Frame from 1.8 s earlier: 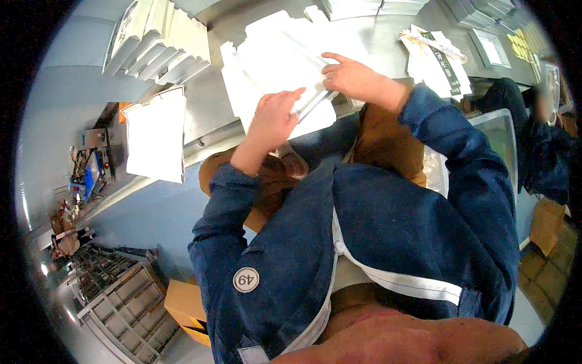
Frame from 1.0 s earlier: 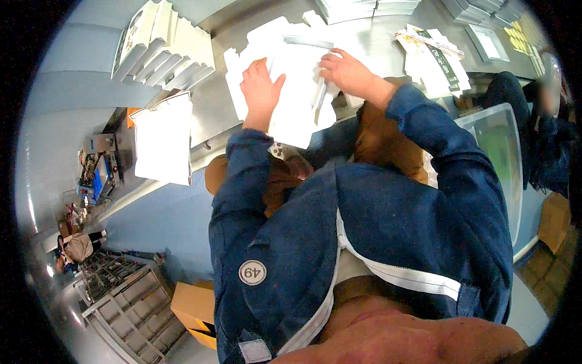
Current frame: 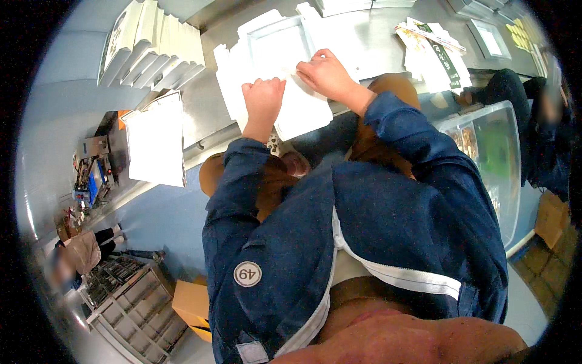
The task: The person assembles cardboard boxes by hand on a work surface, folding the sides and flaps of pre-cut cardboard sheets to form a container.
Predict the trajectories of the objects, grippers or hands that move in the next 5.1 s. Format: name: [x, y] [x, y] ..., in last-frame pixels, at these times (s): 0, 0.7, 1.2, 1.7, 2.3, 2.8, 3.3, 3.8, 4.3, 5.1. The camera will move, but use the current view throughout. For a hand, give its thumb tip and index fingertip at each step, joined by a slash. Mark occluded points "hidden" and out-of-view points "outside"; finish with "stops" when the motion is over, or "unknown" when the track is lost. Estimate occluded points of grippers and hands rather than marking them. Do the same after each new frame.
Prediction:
left hand: [285, 83]/[277, 89] [288, 83]/[281, 89] [292, 82]/[285, 88] [290, 90]/[284, 90] [271, 98]/[274, 83] [284, 92]/[281, 90] [286, 89]/[279, 90] [266, 102]/[272, 82] [269, 104]/[280, 89] [277, 102]/[279, 95]
right hand: [300, 74]/[304, 72] [307, 78]/[308, 77] [305, 80]/[303, 77] [304, 82]/[304, 79] [303, 77]/[294, 72] [304, 80]/[302, 78] [300, 79]/[296, 76] [295, 91]/[290, 88] stops

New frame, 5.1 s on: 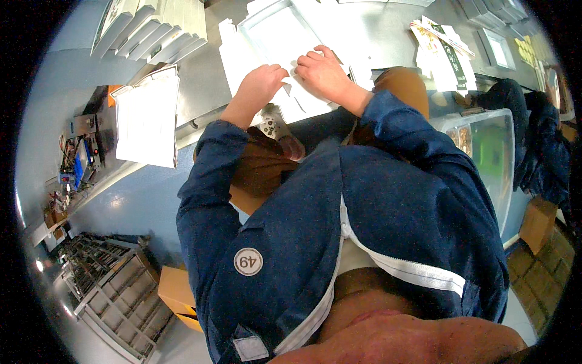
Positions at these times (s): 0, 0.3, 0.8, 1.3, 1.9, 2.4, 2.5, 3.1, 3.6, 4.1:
partly folded white cardboard box: [286, 40] [282, 40] [284, 36] [301, 44] [321, 59] [327, 75] [325, 78] [334, 65] [328, 47] [324, 39]
left hand: [282, 84]/[284, 76] [281, 83]/[283, 76] [284, 64]/[283, 57] [282, 47]/[294, 17] [311, 55]/[310, 44] [317, 72]/[316, 65] [316, 71]/[316, 64] [335, 51]/[331, 37] [324, 32]/[317, 20] [316, 26]/[312, 14]
right hand: [301, 74]/[299, 70] [307, 92]/[298, 74] [323, 82]/[306, 69] [326, 50]/[307, 45] [367, 20]/[343, 21] [342, 29]/[331, 4] [342, 45]/[340, 25] [346, 39]/[342, 22] [331, 30]/outside [331, 14]/outside

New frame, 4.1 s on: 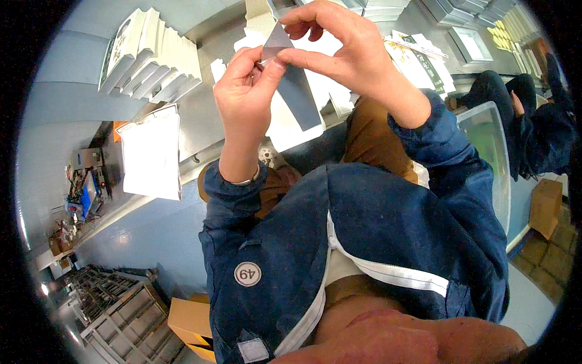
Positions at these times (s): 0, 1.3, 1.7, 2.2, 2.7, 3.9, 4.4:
partly folded white cardboard box: [289, 73] [285, 85] [286, 79] [289, 76] [286, 73] [278, 82] [282, 89]
left hand: [284, 62]/[280, 52] [279, 72]/[272, 61] [286, 66]/[280, 59] [288, 58]/[282, 49] [292, 61]/[287, 50] [289, 54]/[285, 39] [293, 57]/[293, 43]
right hand: [288, 52]/[288, 15] [294, 58]/[277, 19] [289, 51]/[308, 39] [287, 46]/[279, 23] [295, 55]/[295, 37] [293, 45]/[296, 21] [292, 43]/[287, 25]

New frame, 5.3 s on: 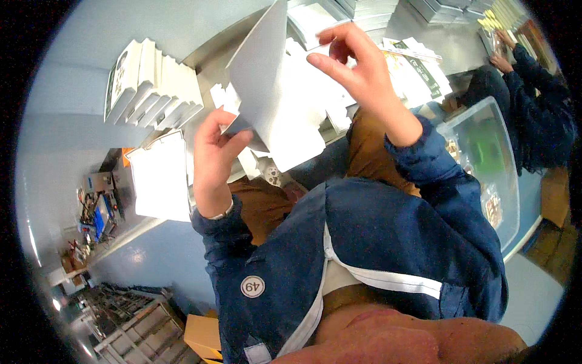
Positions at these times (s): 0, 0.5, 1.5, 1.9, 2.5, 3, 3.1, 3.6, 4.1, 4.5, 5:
partly folded white cardboard box: [259, 82] [283, 107] [318, 168] [312, 174] [317, 170] [312, 171] [313, 171] [302, 151] [281, 101] stops
left hand: [249, 135]/[241, 121] [241, 129]/[232, 132] [287, 195]/[280, 187] [292, 200]/[300, 179] [291, 207]/[301, 173] [285, 212]/[300, 178] [283, 212]/[302, 179] [288, 197]/[289, 166] [281, 136]/[271, 122] [278, 138]/[275, 124] [275, 134]/[281, 126]
right hand: [307, 71]/[311, 48] [329, 99]/[325, 86] [361, 141]/[347, 134] [324, 170]/[324, 167] [368, 174]/[357, 158] [358, 178]/[340, 166] [356, 175]/[337, 161] [348, 155]/[343, 144] [320, 103]/[318, 99] [327, 100]/[318, 97] [326, 95]/[319, 94]

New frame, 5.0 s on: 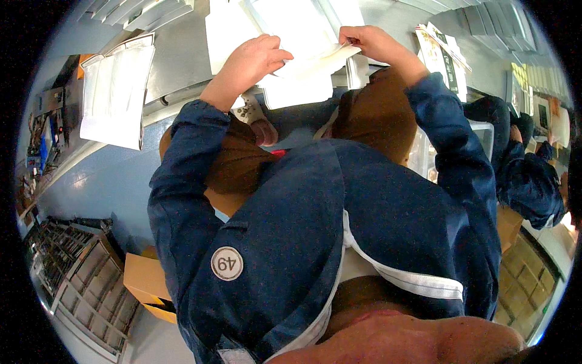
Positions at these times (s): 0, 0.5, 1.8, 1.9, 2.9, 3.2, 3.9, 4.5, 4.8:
partly folded white cardboard box: [296, 32] [290, 33] [283, 22] [282, 22] [278, 16] [275, 18] [276, 17] [295, 20] [297, 20]
left hand: [278, 63]/[287, 55] [280, 67]/[291, 68] [296, 56]/[297, 51] [297, 56]/[297, 51] [307, 51]/[308, 44] [308, 50]/[309, 31] [302, 47]/[299, 29] [287, 68]/[296, 57] [275, 69]/[286, 58]
right hand: [350, 43]/[343, 39] [345, 43]/[340, 39] [307, 80]/[309, 64] [308, 76]/[309, 61] [314, 48]/[320, 31] [315, 51]/[316, 23] [304, 55]/[308, 16] [353, 39]/[350, 21] [344, 44]/[343, 40]

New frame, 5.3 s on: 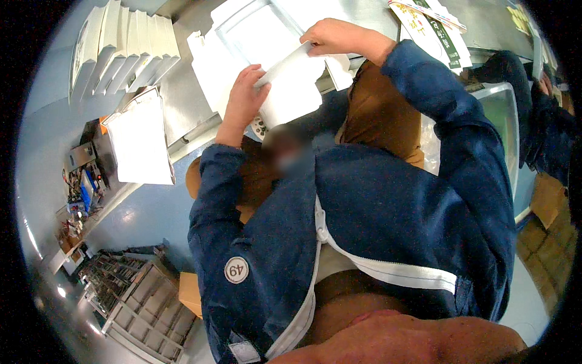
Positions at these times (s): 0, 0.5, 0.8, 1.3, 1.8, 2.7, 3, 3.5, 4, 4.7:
partly folded white cardboard box: [264, 41] [267, 45] [270, 44] [270, 42] [267, 41] [262, 39] [263, 38] [263, 37] [264, 34] [274, 31]
left hand: [263, 86]/[263, 71] [269, 83]/[262, 76] [270, 79]/[263, 74] [273, 76]/[266, 73] [273, 68]/[266, 63] [280, 77]/[275, 69] [280, 77]/[275, 72] [282, 76]/[281, 69] [285, 74]/[279, 69] [263, 82]/[269, 72]
right hand: [310, 53]/[310, 44] [314, 57]/[315, 50] [314, 55]/[319, 52] [305, 54]/[319, 53] [295, 49]/[311, 48] [293, 70]/[290, 61] [294, 68]/[291, 61] [301, 68]/[301, 59] [294, 68]/[298, 59] [280, 77]/[280, 73]

